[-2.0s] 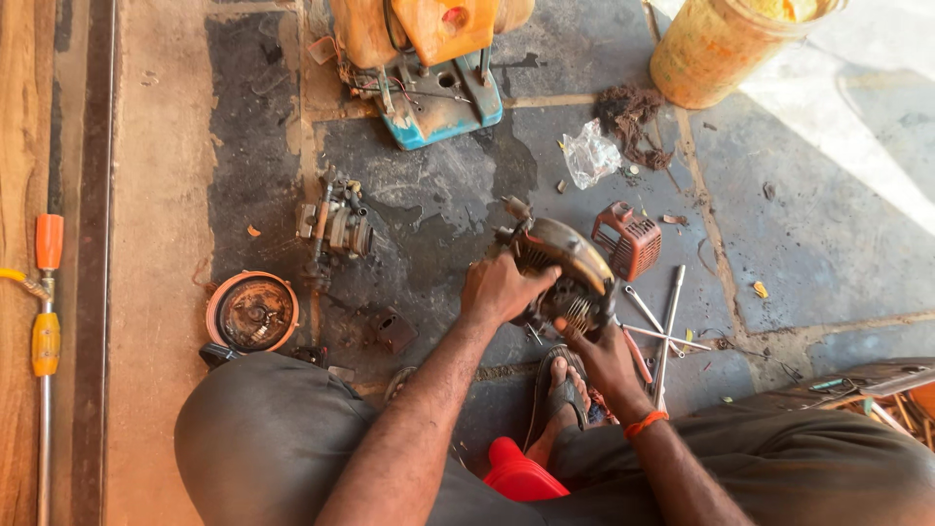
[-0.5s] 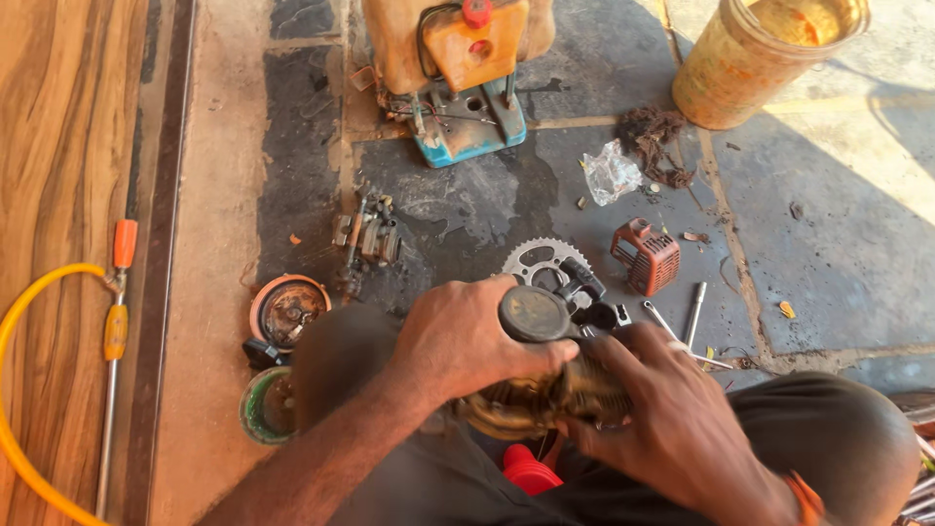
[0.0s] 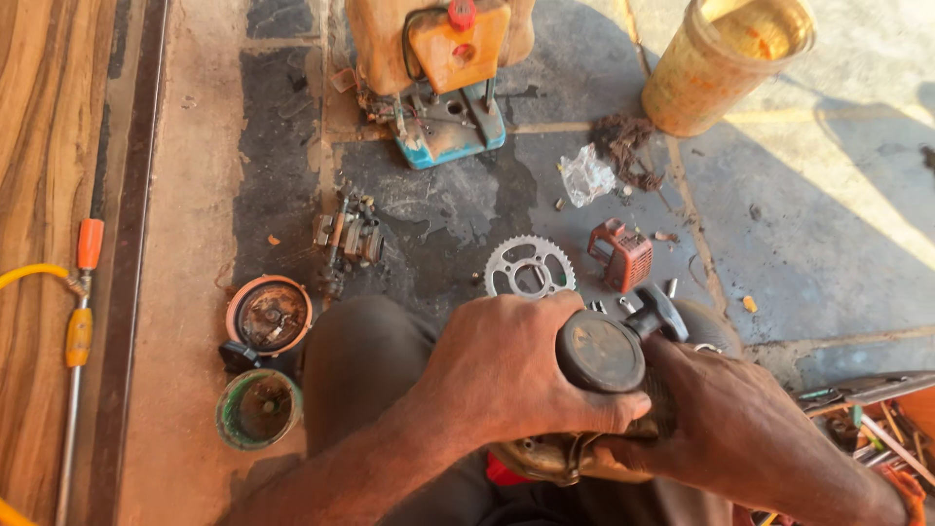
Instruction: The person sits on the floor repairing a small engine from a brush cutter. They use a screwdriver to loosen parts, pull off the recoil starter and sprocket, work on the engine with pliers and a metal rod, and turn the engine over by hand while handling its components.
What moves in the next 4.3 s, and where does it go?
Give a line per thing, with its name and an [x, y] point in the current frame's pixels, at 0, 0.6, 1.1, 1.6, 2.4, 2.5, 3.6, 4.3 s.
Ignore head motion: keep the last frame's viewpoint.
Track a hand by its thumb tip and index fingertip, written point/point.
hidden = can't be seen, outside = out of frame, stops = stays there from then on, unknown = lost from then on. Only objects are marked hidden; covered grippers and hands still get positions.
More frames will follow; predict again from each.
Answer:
small engine block: [602, 397] [529, 370] [498, 358] [493, 354] [492, 347] [491, 347] [518, 346] [533, 349]
left hand: [641, 411]/[578, 339] [552, 315]/[512, 294] [526, 287]/[472, 259] [512, 285]/[472, 254] [508, 286]/[470, 253] [506, 279]/[471, 248] [526, 282]/[494, 235] [550, 288]/[503, 240]
right hand: [605, 458]/[636, 370] [579, 450]/[550, 372] [520, 425]/[517, 353] [508, 414]/[521, 378] [524, 406]/[538, 344] [523, 406]/[532, 340] [535, 409]/[560, 338] [545, 413]/[573, 351]

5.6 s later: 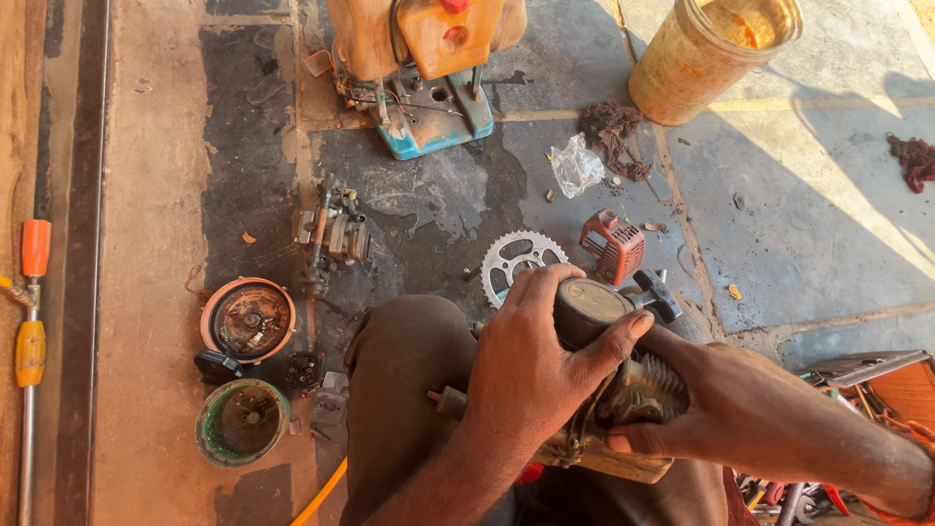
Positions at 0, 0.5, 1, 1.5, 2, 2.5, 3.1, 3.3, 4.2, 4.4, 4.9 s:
small engine block: [602, 387] [604, 391] [601, 387] [591, 390] [640, 412] [525, 324] [561, 264] [568, 248] [570, 262] stops
left hand: [643, 323]/[575, 273] [650, 328]/[578, 271] [642, 325]/[573, 273] [592, 376]/[569, 277] [676, 416]/[668, 352] [543, 287]/[522, 268] [560, 227]/[534, 214] [547, 197]/[532, 194] [547, 231]/[521, 251] [547, 233]/[520, 257] [579, 219]/[527, 214]
right hand: [604, 445]/[615, 348] [609, 447]/[618, 358] [607, 440]/[617, 356] [624, 461]/[618, 349] [703, 469]/[674, 342] [559, 313]/[550, 269] [624, 224]/[573, 236] [666, 209]/[605, 215] [635, 218]/[567, 239] [634, 217]/[567, 243] [607, 242]/[561, 248]

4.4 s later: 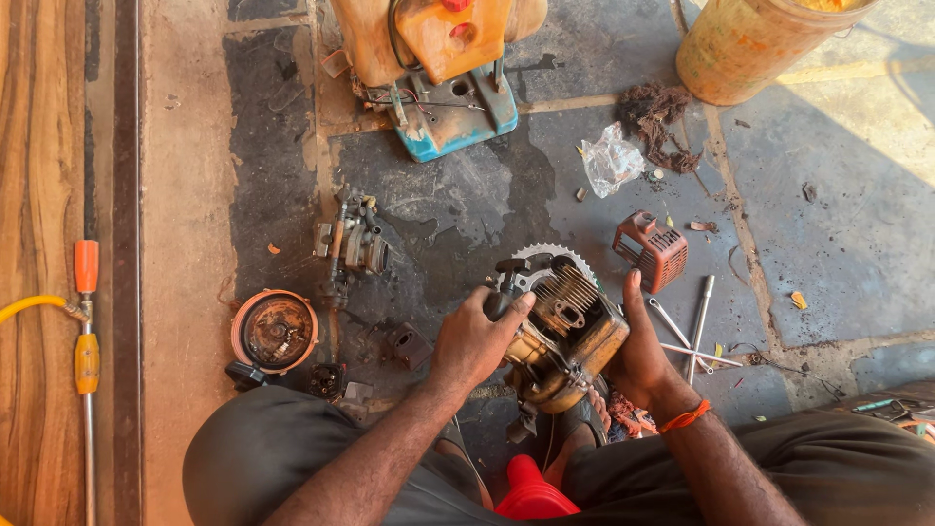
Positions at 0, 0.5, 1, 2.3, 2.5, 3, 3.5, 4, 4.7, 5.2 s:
small engine block: [560, 333] [556, 345] [557, 344] [550, 313] [549, 318] [507, 352] [493, 370] [491, 370] [503, 370] [513, 383]
metal T-handle wrench: [691, 371] [691, 371] [691, 371] [712, 352] [733, 324] [753, 299] [704, 350] [693, 362] [694, 390] [659, 358]
left hand: [528, 300]/[504, 318] [550, 306]/[505, 279] [574, 378]/[548, 349] [560, 297]/[537, 274] [561, 295]/[543, 280] [517, 330]/[501, 307] [499, 351]/[486, 326] [496, 350]/[484, 330] [509, 348]/[496, 324] [521, 361]/[513, 334]
right hand: [637, 278]/[563, 296] [602, 308]/[549, 313] [617, 326]/[548, 322] [694, 351]/[711, 363] [739, 305]/[732, 309] [777, 456]/[759, 425] [736, 499]/[744, 465] [701, 490]/[707, 457] [713, 508]/[717, 470] [719, 506]/[724, 469]

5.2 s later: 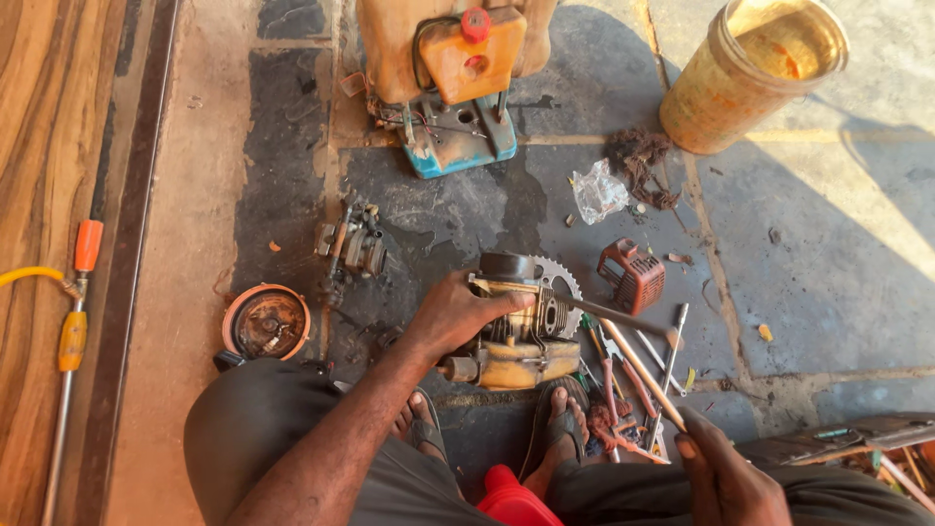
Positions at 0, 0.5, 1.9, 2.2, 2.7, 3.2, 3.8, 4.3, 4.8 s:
small engine block: [514, 327] [535, 324] [631, 388] [615, 410] [601, 402] [562, 368] [589, 416] [574, 403] [598, 471]
metal T-handle wrench: [637, 365] [660, 409] [723, 324] [672, 357] [674, 354] [668, 333] [675, 502] [603, 371] [564, 352]
left hand: [524, 302]/[516, 289] [545, 298]/[534, 296] [637, 418]/[677, 379] [641, 431]/[660, 408] [612, 447]/[638, 429] [528, 445]/[510, 388] [534, 475]/[497, 368] [567, 460]/[564, 407] outside/[605, 400]
right hand: [686, 446]/[691, 415] [715, 460]/[717, 425] [708, 346]/[681, 365] [685, 375]/[643, 394] [634, 400]/[610, 392] [632, 372]/[615, 370] [638, 412]/[584, 416] [599, 422]/[563, 414] [604, 474]/[554, 439]

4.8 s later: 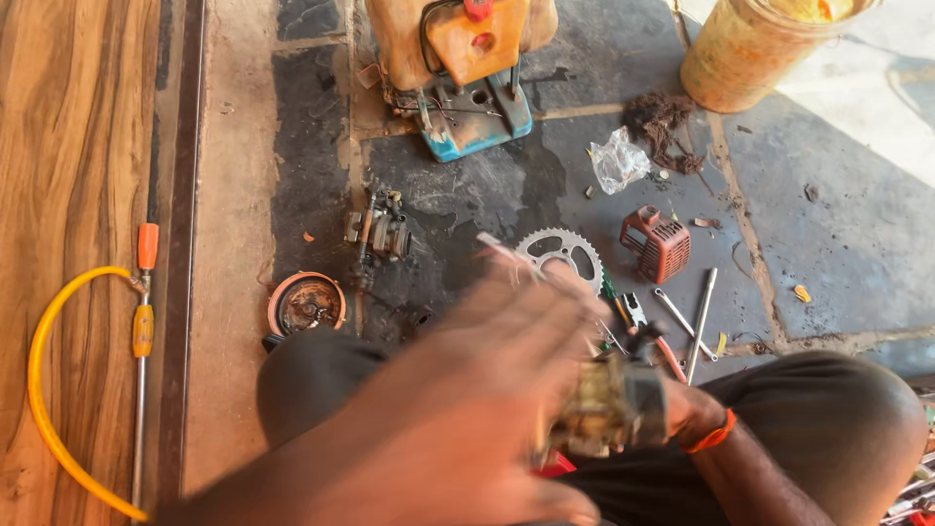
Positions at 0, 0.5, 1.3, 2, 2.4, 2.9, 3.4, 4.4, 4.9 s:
small engine block: [596, 402] [518, 423] [522, 374] [466, 321] [473, 310] [464, 315] [469, 316] [478, 326] [476, 326]
metal T-handle wrench: [562, 300] [545, 324] [554, 283] [644, 275] [616, 308] [592, 311] [618, 310] [595, 339] [646, 367]
left hand: [566, 506]/[565, 309] [549, 449]/[561, 413] [543, 367]/[530, 316] [470, 288]/[453, 269] [477, 281]/[464, 264] [462, 280]/[439, 273] [472, 285]/[440, 275] [485, 299]/[461, 283] [480, 295]/[457, 283]
right hand: [600, 403]/[557, 378] [563, 372]/[540, 391] [587, 313]/[572, 315] [660, 347]/[649, 355] [654, 362]/[651, 357] [616, 353]/[619, 343] [631, 358]/[639, 339] [619, 361]/[627, 344] [622, 369]/[628, 348]

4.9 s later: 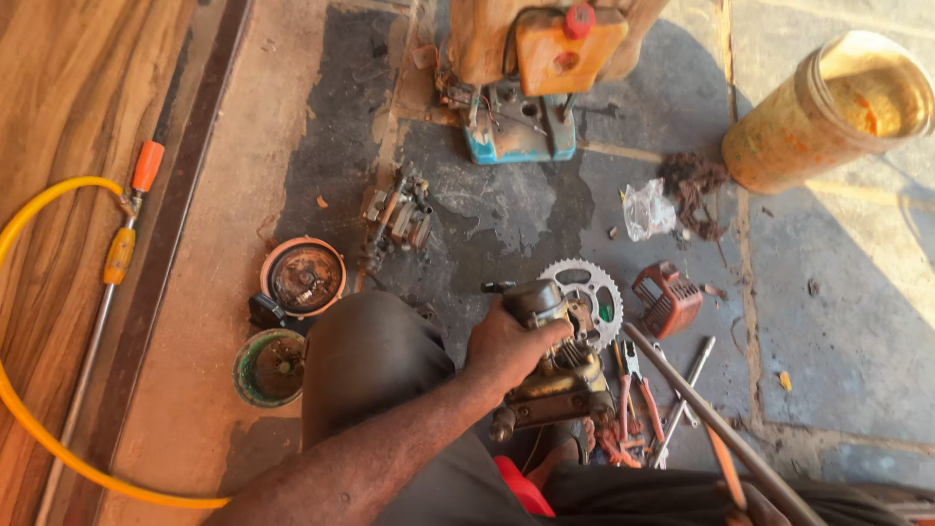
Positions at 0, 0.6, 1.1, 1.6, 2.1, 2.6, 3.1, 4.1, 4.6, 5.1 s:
small engine block: [551, 362] [552, 363] [556, 369] [549, 367] [551, 367] [556, 374] [559, 380] [564, 382] [625, 389] [636, 403]
metal T-handle wrench: [720, 450] [722, 449] [654, 418] [710, 452] [716, 416] [662, 403] [676, 434] [700, 405] [738, 359] [789, 356]
left hand: [569, 333]/[533, 310] [571, 333]/[545, 313] [572, 340]/[548, 317] [565, 342]/[535, 315] [568, 340]/[527, 310] [579, 354]/[533, 315] [581, 357]/[537, 322] [588, 353]/[546, 315] [631, 377]/[621, 325] [615, 385]/[616, 346]
right hand: [693, 445]/[699, 423] [688, 452]/[693, 430] [665, 439]/[671, 417] [668, 441]/[674, 421] [690, 440]/[701, 422] [686, 444]/[692, 428] [684, 445]/[687, 430] [713, 448]/[710, 438] [707, 345]/[704, 357] [776, 320]/[726, 309]

